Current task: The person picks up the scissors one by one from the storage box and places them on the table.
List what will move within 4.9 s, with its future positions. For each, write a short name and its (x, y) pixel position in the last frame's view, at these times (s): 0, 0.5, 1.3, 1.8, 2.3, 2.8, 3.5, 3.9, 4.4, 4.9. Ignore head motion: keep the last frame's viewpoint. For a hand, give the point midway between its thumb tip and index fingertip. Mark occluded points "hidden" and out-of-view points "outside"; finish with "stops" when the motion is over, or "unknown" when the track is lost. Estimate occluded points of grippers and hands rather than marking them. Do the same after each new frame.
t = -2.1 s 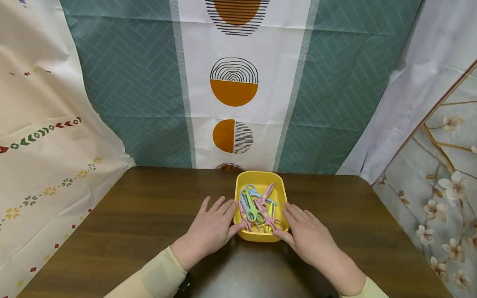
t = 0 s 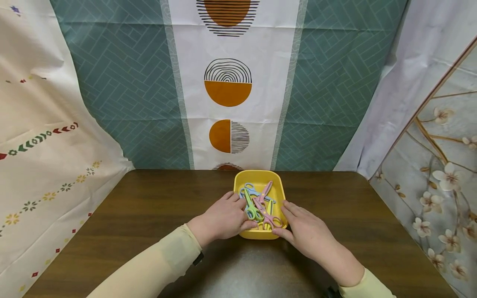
left hand: (248, 227) (248, 226) (249, 228) (251, 227) (255, 225) (249, 223) (248, 223) (246, 215) (239, 214) (236, 212)

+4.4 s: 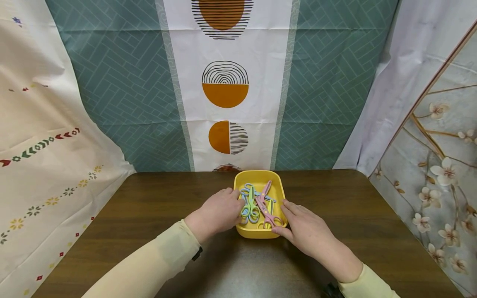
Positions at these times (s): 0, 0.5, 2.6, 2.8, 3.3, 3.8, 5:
pink craft scissors: hidden (243, 202) (212, 194) (208, 194) (195, 193) (189, 192) (179, 193)
left hand: (238, 214) (235, 212) (204, 205) (200, 204) (188, 204) (182, 203) (178, 203)

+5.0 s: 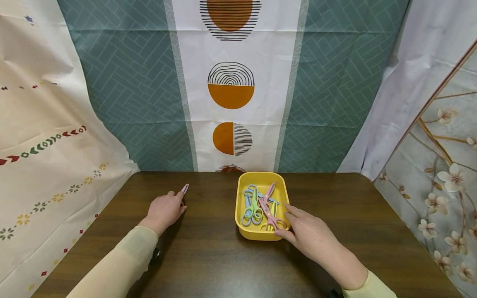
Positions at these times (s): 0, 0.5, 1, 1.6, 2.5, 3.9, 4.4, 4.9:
pink craft scissors: (183, 193) (183, 193) (182, 193) (181, 194) (169, 189) (151, 185) stops
left hand: (181, 202) (181, 204) (181, 209) (182, 216) (171, 207) (155, 199) stops

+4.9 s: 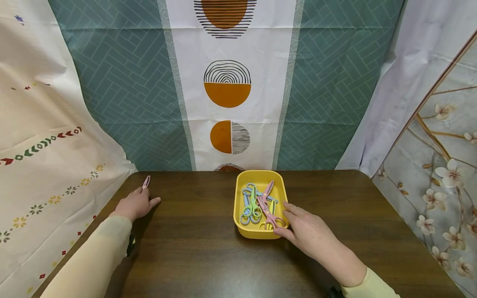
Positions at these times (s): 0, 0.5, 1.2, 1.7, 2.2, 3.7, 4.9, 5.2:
left hand: (150, 197) (159, 190) (179, 186) (195, 185) (213, 189) (252, 203) (260, 212) (261, 214)

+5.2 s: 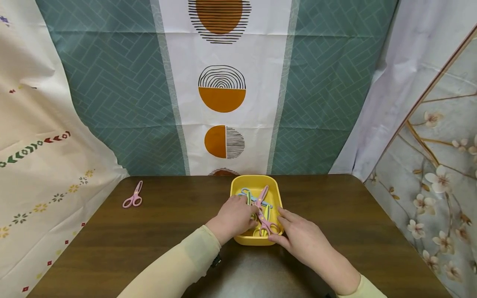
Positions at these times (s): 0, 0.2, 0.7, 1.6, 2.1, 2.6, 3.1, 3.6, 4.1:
green craft scissors: (249, 202) (250, 201) (249, 198) (249, 199) (250, 199) (250, 198) (249, 198) (246, 196) (240, 195)
left hand: (256, 220) (257, 219) (257, 219) (257, 215) (254, 213) (250, 213) (248, 213) (245, 211) (238, 210)

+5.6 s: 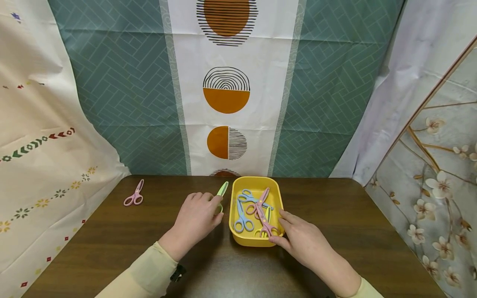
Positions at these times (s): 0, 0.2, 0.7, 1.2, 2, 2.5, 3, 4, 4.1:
green craft scissors: (221, 194) (217, 194) (208, 195) (203, 196) (196, 197) (191, 198) (188, 200) stops
left hand: (218, 207) (214, 207) (206, 208) (201, 209) (194, 210) (191, 211) (187, 213) (184, 218) (184, 218)

